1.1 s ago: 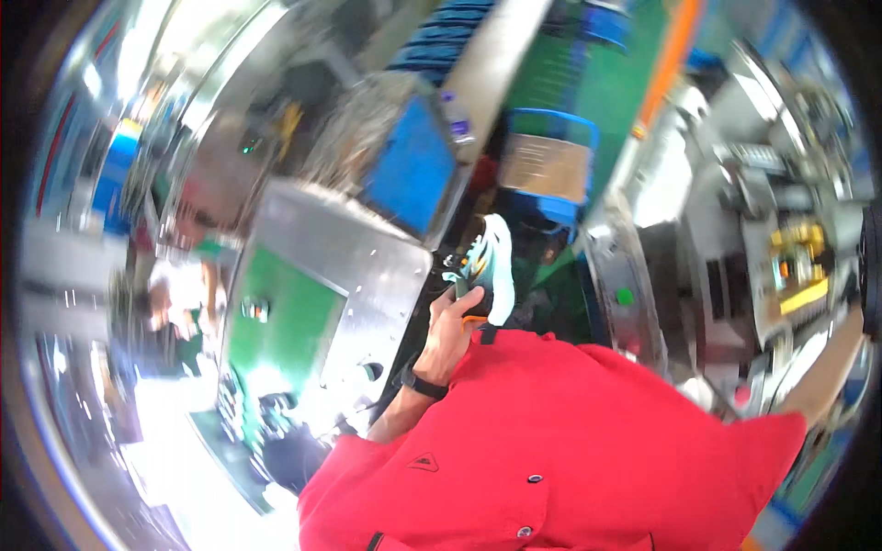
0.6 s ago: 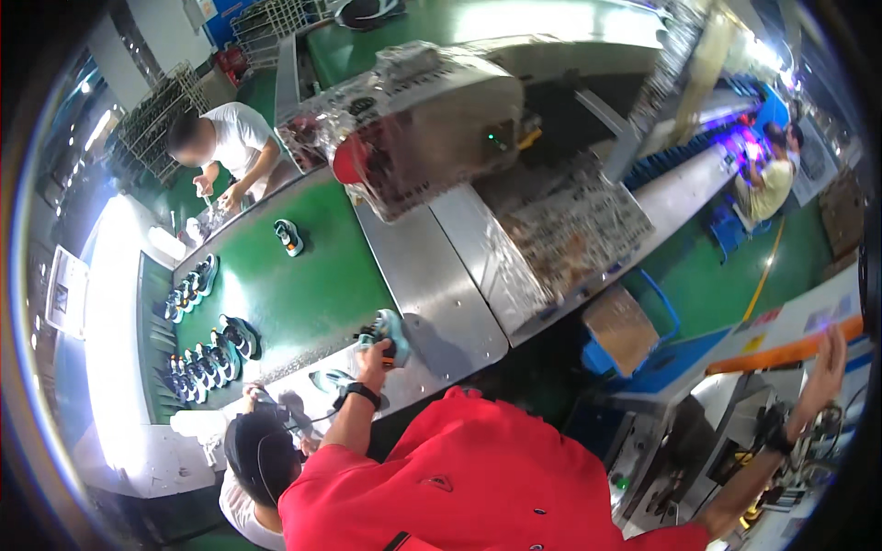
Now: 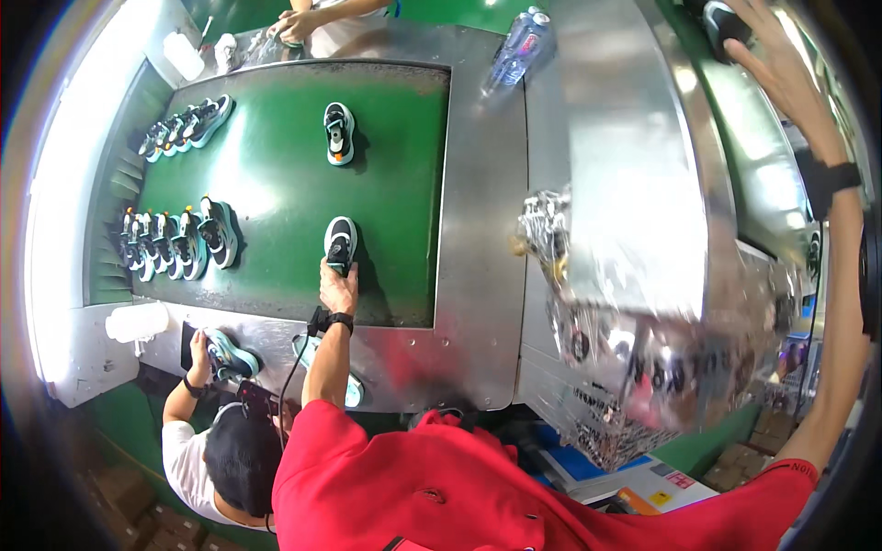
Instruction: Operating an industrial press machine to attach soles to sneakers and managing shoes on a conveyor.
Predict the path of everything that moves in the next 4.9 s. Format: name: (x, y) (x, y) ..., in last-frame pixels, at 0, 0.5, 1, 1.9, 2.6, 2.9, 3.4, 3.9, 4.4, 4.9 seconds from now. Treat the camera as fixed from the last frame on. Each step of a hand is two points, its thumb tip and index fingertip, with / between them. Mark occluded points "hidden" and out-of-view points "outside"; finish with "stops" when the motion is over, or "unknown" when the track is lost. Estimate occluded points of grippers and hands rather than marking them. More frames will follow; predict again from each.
black and mint sneaker: outside outside outside outside outside outside outside outside outside (556, 545)
black and mint sneaker: (725, 30) (729, 47) (790, 470) outside outside outside outside stops
left hand: (354, 267)/(328, 259) (342, 267)/(321, 253) (611, 447)/(614, 438) outside outside outside/(606, 549) (598, 534)/(598, 530) (586, 540)/(585, 535) (578, 538)/(576, 534) (542, 531)/(542, 524)
right hand: (729, 33)/outside (762, 73)/(769, 56) unknown

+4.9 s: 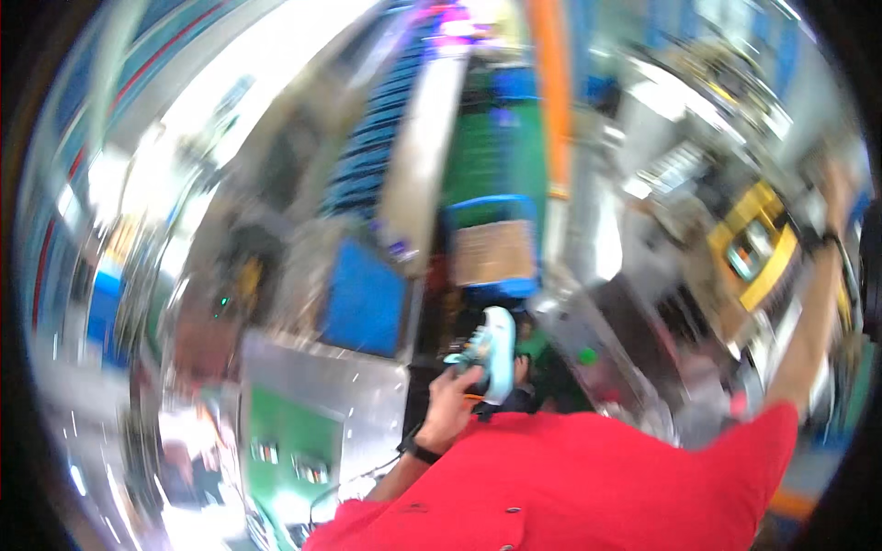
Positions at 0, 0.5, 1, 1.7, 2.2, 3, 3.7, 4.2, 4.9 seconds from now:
black and mint sneaker: (489, 355) (374, 429) (286, 426) (261, 437) (261, 437) hidden hidden hidden hidden
black and mint sneaker: (751, 251) (751, 251) (751, 251) (751, 251) (751, 251) (751, 251) (737, 261) (565, 228) (559, 291)
black and mint sneaker: (211, 162) (211, 162) (211, 162) (192, 204) (234, 270) (726, 358) (789, 347) (733, 258) (727, 253)
left hand: (475, 371)/(477, 365) (380, 429)/(384, 431) (292, 426)/(295, 429) (327, 419)/(328, 419) (234, 341)/(266, 300) (709, 287)/(698, 276) (727, 266)/(725, 268) (521, 261)/(524, 247) (513, 312)/(517, 307)
right hand: (817, 146)/(815, 141) (742, 104)/(748, 91) (196, 173)/(192, 154) (169, 241)/(164, 222) (164, 289)/(176, 240) (725, 380)/(751, 362) (798, 345)/(808, 350) (733, 246)/(748, 251) (571, 330)/(577, 319)

